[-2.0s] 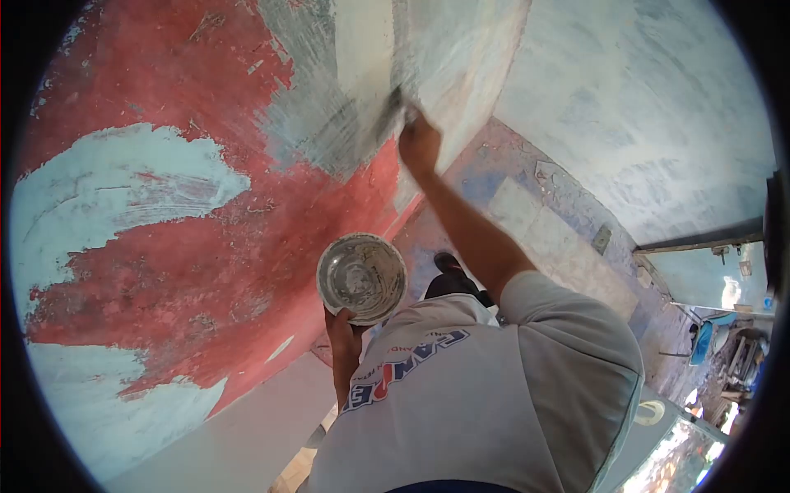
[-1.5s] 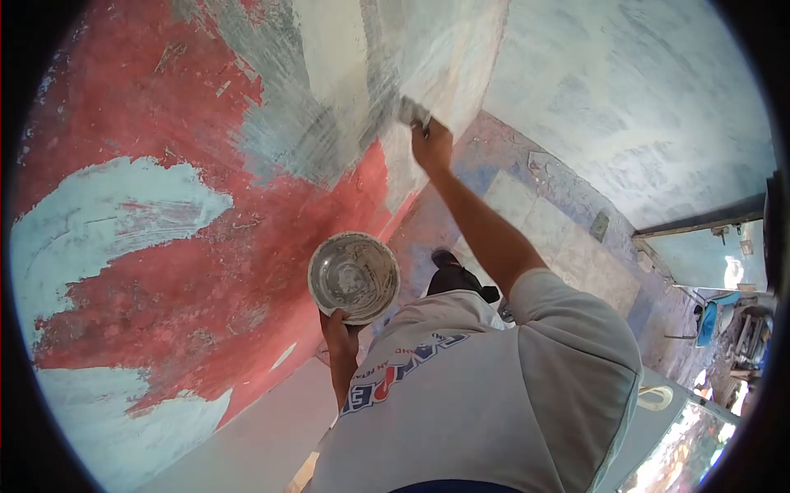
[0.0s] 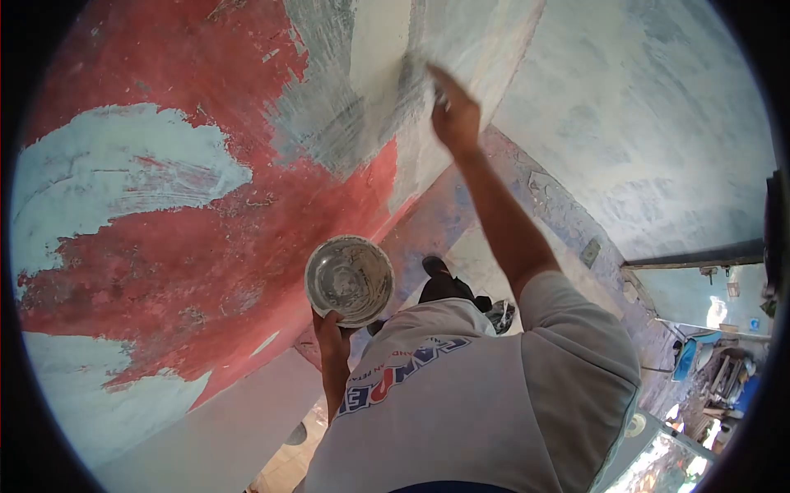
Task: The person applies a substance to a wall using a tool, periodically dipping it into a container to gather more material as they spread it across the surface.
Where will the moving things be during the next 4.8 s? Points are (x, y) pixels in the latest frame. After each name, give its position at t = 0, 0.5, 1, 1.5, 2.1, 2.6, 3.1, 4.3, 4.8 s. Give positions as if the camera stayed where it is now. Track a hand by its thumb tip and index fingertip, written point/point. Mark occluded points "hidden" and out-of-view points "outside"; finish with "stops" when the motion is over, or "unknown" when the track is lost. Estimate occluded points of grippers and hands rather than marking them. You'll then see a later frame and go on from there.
round plastic tub of plaster: (349, 281) (356, 281) (360, 277) (379, 259) (375, 261) (376, 270) (379, 260) (385, 272) (367, 294)
small flat plaster scraper: (436, 86) (391, 165) (427, 82) (457, 32) (442, 97) (402, 155) (426, 72) (450, 67) (368, 186)
left hand: (341, 317)/(325, 290) (348, 316)/(331, 289) (355, 312)/(335, 286) (373, 295)/(354, 271) (371, 297)/(352, 274) (373, 305)/(353, 282) (375, 298)/(356, 273) (383, 308)/(365, 288) (364, 331)/(344, 306)
right hand: (443, 106)/(428, 73) (414, 171)/(395, 150) (443, 100)/(429, 76) (472, 61)/(458, 37) (453, 115)/(438, 90) (422, 161)/(402, 140) (438, 96)/(424, 66) (455, 74)/(440, 51) (385, 190)/(367, 171)

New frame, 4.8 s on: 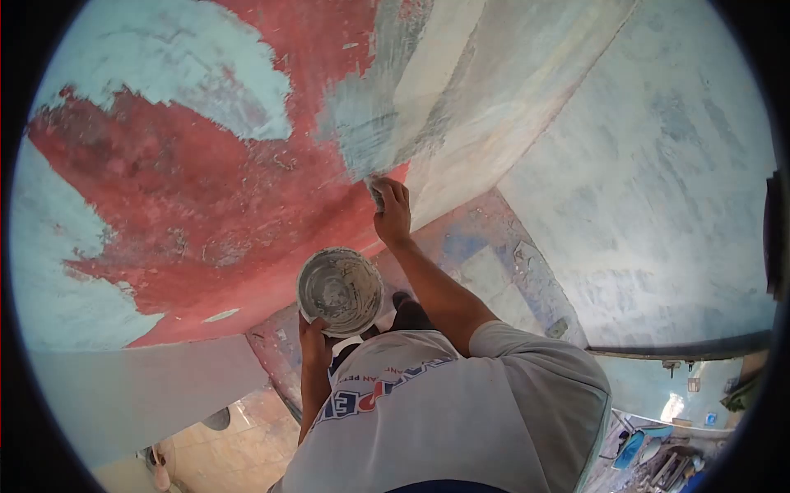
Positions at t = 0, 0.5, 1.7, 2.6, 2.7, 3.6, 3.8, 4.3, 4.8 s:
round plastic tub of plaster: (339, 292) (329, 297) (316, 310) (316, 311) (316, 311) (320, 308) (326, 300) (327, 305) (324, 297)
small flat plaster scraper: (374, 194) (435, 111) (408, 139) (422, 127) (392, 172) (401, 191) (408, 195) (465, 88) (446, 114)
left hand: (326, 324)/(315, 297) (314, 328)/(304, 301) (303, 342)/(292, 315) (302, 342)/(292, 314) (302, 342)/(291, 313) (303, 341)/(292, 314) (309, 332)/(300, 303) stops
right hand: (387, 203)/(378, 180) (440, 129)/(437, 102) (411, 154)/(403, 127) (426, 144)/(422, 119) (400, 177)/(396, 156) (405, 199)/(402, 185) (409, 198)/(408, 191) (458, 98)/(463, 101) (439, 125)/(444, 135)

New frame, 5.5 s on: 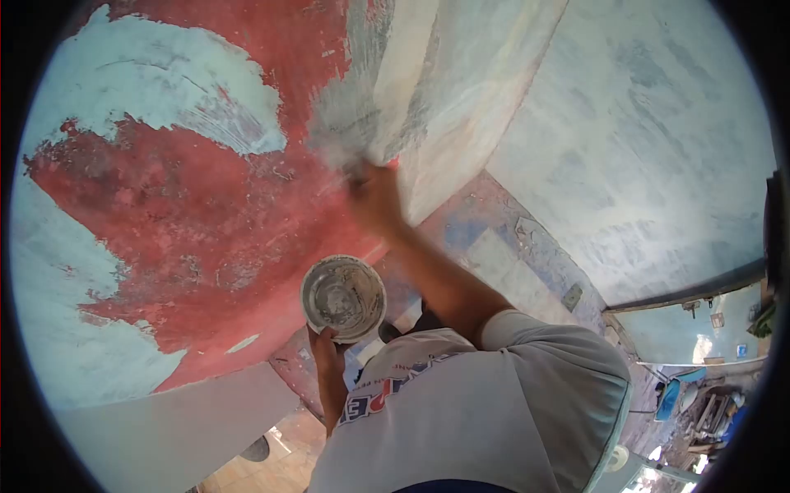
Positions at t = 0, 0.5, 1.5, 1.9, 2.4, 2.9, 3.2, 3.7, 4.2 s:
small flat plaster scraper: (348, 168) (355, 137) (356, 286) (351, 288) (350, 281) (359, 297) (360, 282) (435, 104) (404, 125)
left hand: (335, 338)/(319, 313) (331, 342)/(314, 318) (340, 329)/(307, 298) (336, 325)/(303, 296) (334, 322)/(301, 291) (336, 321)/(307, 292) (331, 325)/(306, 294) (334, 329)/(312, 301) unknown
right hand: (350, 174)/(344, 155) (365, 159)/(365, 124) (367, 285)/(368, 276) (355, 293)/(358, 284) (361, 282)/(359, 276) (367, 297)/(367, 289) (367, 281)/(359, 276) (429, 120)/(429, 114) (403, 139)/(405, 138)

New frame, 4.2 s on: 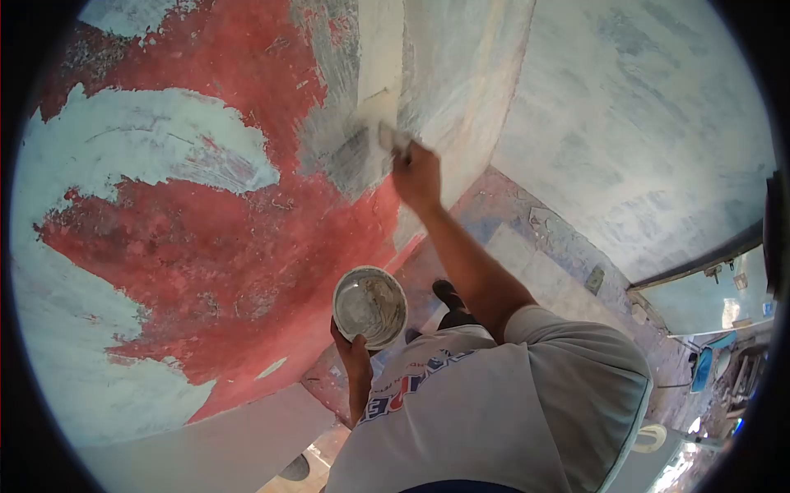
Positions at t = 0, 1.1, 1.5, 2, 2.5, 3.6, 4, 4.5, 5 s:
round plastic tub of plaster: hidden (359, 322) (357, 325) (357, 321) (356, 316) (359, 321) (359, 316) (379, 289) (379, 278)
small flat plaster scraper: (393, 139) (285, 204) (383, 102) (419, 107) (366, 163) (311, 193) (374, 148) (443, 82) (414, 109)
right hand: (393, 153)/(395, 152) (307, 208)/(295, 174) (389, 122)/(383, 105) (415, 120)/(414, 115) (368, 176)/(363, 160) (339, 205)/(324, 176) (378, 166)/(376, 136) (434, 90)/(436, 91) (414, 124)/(409, 111)

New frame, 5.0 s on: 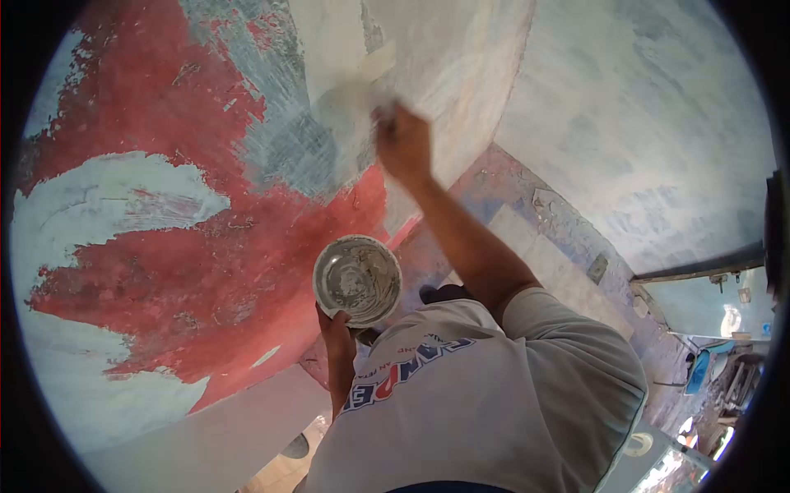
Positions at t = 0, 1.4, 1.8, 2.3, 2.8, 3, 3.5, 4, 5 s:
round plastic tub of plaster: (358, 281) (360, 291) (362, 286) (365, 290) (358, 299) (357, 302) (356, 308) (359, 295) (355, 309)
small flat plaster scraper: (381, 105) (436, 48) (362, 154) (356, 170) (350, 70) (221, 192) (409, 36) (396, 63) (299, 139)
left hand: (347, 318)/(330, 290) (354, 328)/(334, 301) (354, 323)/(335, 296) (358, 328)/(340, 302) (353, 334)/(330, 309) (353, 331)/(332, 306) (353, 343)/(333, 318) (352, 332)/(333, 305) (350, 342)/(331, 318)
right hand: (381, 123)/(374, 108) (436, 63)/(435, 56) (378, 161)/(363, 134) (372, 167)/(371, 148) (353, 93)/(350, 61) (259, 201)/(236, 167) (409, 53)/(411, 49) (390, 87)/(387, 72) (306, 161)/(295, 121)

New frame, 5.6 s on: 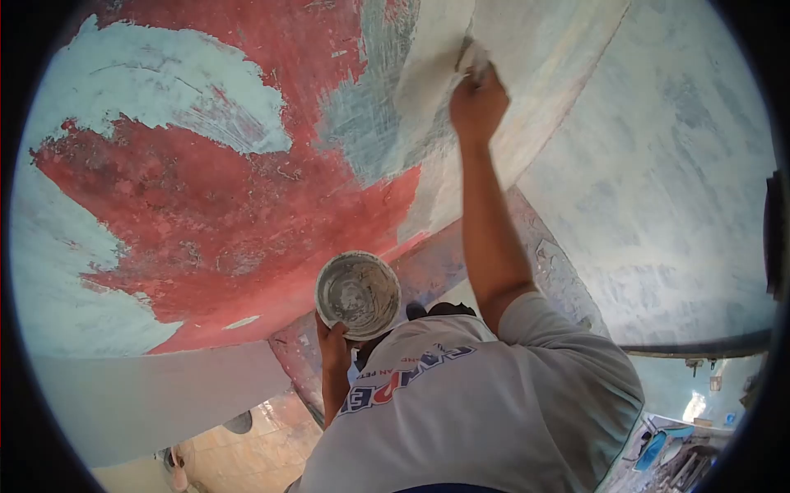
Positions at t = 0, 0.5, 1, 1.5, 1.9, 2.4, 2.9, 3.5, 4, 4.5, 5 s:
small flat plaster scraper: (476, 62) (355, 124) (288, 177) (444, 74) (467, 90) (387, 65) (517, 74) (435, 57) (491, 26) (517, 32) (497, 55)
left hand: (345, 329)/(331, 300) (348, 321)/(333, 293) (346, 325)/(331, 297) (342, 334)/(325, 306) (339, 327)/(322, 299) (345, 316)/(330, 291) (352, 314)/(337, 284) (342, 322)/(326, 295) (352, 320)/(337, 290) stops
right hand: (467, 79)/(472, 59) (363, 158)/(357, 115) (320, 189)/(308, 147) (444, 95)/(451, 65) (449, 108)/(457, 91) (396, 104)/(410, 55) (519, 76)/(516, 67) (442, 76)/(442, 53) (491, 45)/(492, 29) (515, 43)/(515, 40) (483, 62)/(485, 65)

